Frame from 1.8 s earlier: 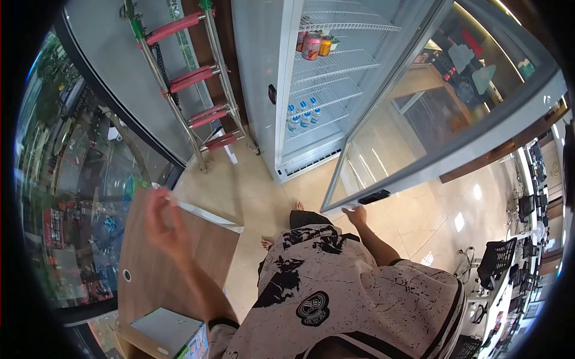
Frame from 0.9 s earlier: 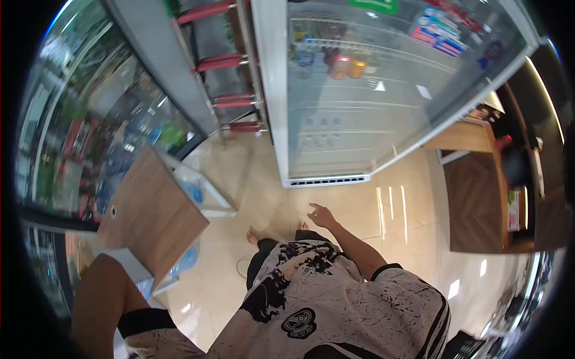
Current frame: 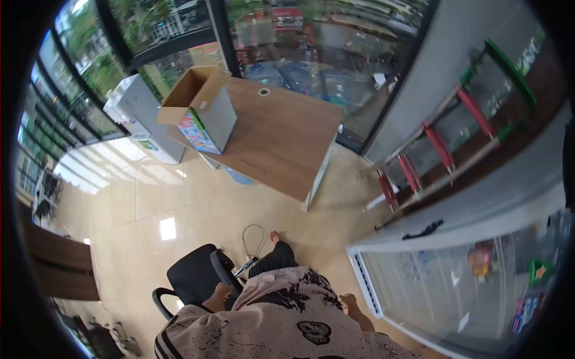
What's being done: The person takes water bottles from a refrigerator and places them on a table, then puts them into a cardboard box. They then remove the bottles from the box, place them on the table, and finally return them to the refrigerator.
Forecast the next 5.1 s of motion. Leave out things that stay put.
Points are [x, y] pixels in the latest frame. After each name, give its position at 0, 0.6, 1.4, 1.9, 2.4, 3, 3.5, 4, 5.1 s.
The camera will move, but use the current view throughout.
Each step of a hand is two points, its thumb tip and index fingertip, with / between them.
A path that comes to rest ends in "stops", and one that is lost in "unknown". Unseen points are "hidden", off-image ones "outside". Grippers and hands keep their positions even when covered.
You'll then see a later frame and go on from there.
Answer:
glass refrigerator door: [458, 287] [458, 287] [458, 287] [458, 287] [458, 287] [458, 287] [458, 287] [458, 287] [467, 306]
open cardboard box: [198, 109] [198, 109] [198, 109] [198, 109] [198, 109] [211, 107] [208, 106] [201, 103] [201, 103]
left hand: [232, 287]/[229, 292] [235, 213]/[232, 212] [259, 291]/[260, 296] [171, 223]/[170, 228] [188, 175]/[187, 175] [203, 152]/[204, 138] [191, 159]/[194, 149] [197, 182]/[200, 176] [275, 189]/[278, 176]
right hand: [337, 297]/[342, 296] [299, 191]/[312, 180] [249, 159]/[257, 149] [245, 154]/[256, 146] [247, 160]/[257, 150] [217, 152]/[226, 145] [233, 191]/[242, 192] [274, 260]/[275, 264] [400, 231]/[406, 239]

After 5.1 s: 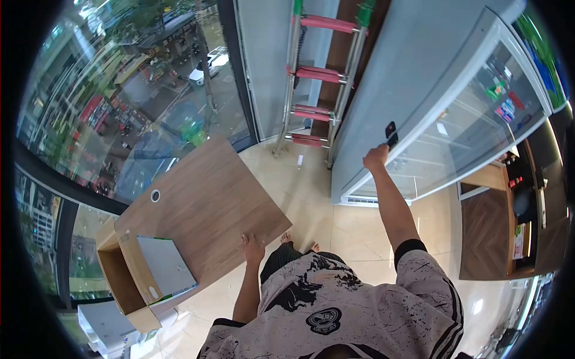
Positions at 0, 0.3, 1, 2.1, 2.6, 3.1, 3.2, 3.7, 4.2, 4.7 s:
glass refrigerator door: [454, 139] [456, 137] [459, 143] [485, 200] [481, 226] [469, 219] stops
blue-capped water bottle: hidden hidden hidden [380, 159] [380, 159] [380, 159] [380, 159] [381, 159] [382, 182] [278, 212]
blue-capped water bottle: hidden hidden hidden [391, 162] [391, 162] [391, 162] [391, 162] [388, 161] [388, 189] [290, 204]
blue-capped water bottle: hidden hidden hidden [399, 163] [399, 163] [399, 163] [399, 163] [398, 164] [404, 180] [320, 193]
left hand: [263, 244]/[250, 235] [259, 242]/[252, 237] [285, 232]/[255, 222] [345, 226]/[336, 217] [389, 194]/[381, 181] [388, 171]/[386, 157] [388, 169]/[390, 154] [393, 169]/[391, 161] [389, 194]/[390, 186] [300, 206]/[287, 200]
right hand: [365, 159]/[374, 157] [373, 162]/[378, 158] [373, 164]/[377, 161] [398, 258]/[408, 251] [428, 275]/[436, 276] [396, 219]/[400, 220] [398, 194]/[403, 194] [396, 166]/[399, 160] [403, 181]/[405, 175] [321, 195]/[321, 187]

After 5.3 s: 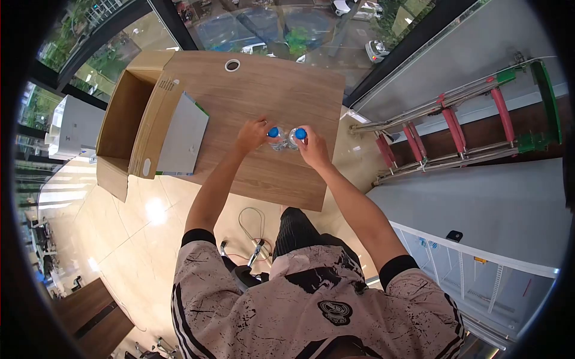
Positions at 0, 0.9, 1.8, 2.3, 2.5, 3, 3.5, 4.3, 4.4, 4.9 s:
blue-capped water bottle: [425, 228] [425, 228] [425, 228] [422, 228] [418, 228] [414, 242] [402, 263] [304, 215] [287, 206] [254, 190]
blue-capped water bottle: [427, 236] [427, 236] [427, 236] [424, 235] [420, 235] [415, 249] [401, 274] [322, 219] [307, 209] [273, 189]
blue-capped water bottle: [429, 243] [429, 243] [429, 243] [424, 245] [423, 253] [404, 279] [375, 302] [352, 249] [348, 239] [310, 202]
left hand: [280, 141]/[274, 125] [290, 141]/[278, 131] [413, 237]/[426, 227] [422, 235]/[429, 229] [418, 235]/[424, 229] [410, 251]/[417, 247] [394, 275]/[405, 271] [320, 228]/[323, 215] [307, 217]/[306, 205] [277, 194]/[270, 182]
right hand: [296, 139]/[301, 131] [369, 236]/[378, 231] [413, 255]/[415, 258] [422, 241]/[427, 241] [419, 250]/[424, 250] [400, 279]/[403, 282] [370, 304]/[376, 304] [349, 255]/[357, 249] [345, 246]/[353, 238] [307, 207]/[310, 196]

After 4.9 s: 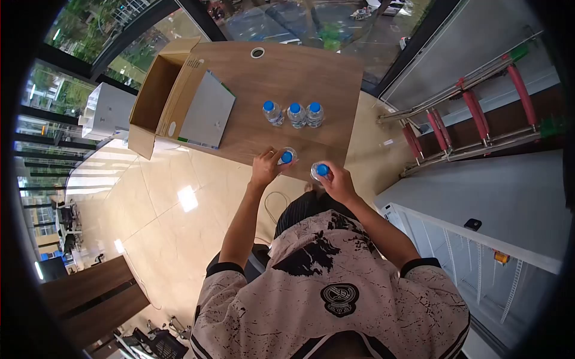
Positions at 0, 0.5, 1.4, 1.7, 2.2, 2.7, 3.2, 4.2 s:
open cardboard box: [182, 101] [182, 101] [182, 101] [182, 101] [182, 101] [179, 95] [184, 102] [137, 111]
blue-capped water bottle: [270, 158] [272, 141] [269, 130] [268, 129] [266, 134] [266, 134] [265, 133] [134, 90]
blue-capped water bottle: [287, 157] [288, 143] [285, 132] [284, 131] [282, 133] [282, 133] [282, 133] hidden
blue-capped water bottle: [321, 171] [305, 138] [309, 139] [307, 137] stops
left hand: [291, 163]/[284, 151] [290, 152]/[287, 136] [287, 142]/[285, 129] [287, 142]/[284, 127] [194, 137]/[187, 127] [175, 136]/[159, 133] [179, 155]/[168, 145] [146, 114]/[131, 97]
right hand: [318, 176]/[322, 165] [302, 143]/[307, 133] [307, 144]/[314, 136] [304, 143]/[311, 132] [322, 157]/[339, 142] [287, 141]/[298, 127] [265, 137]/[271, 127] [124, 105]/[132, 87]

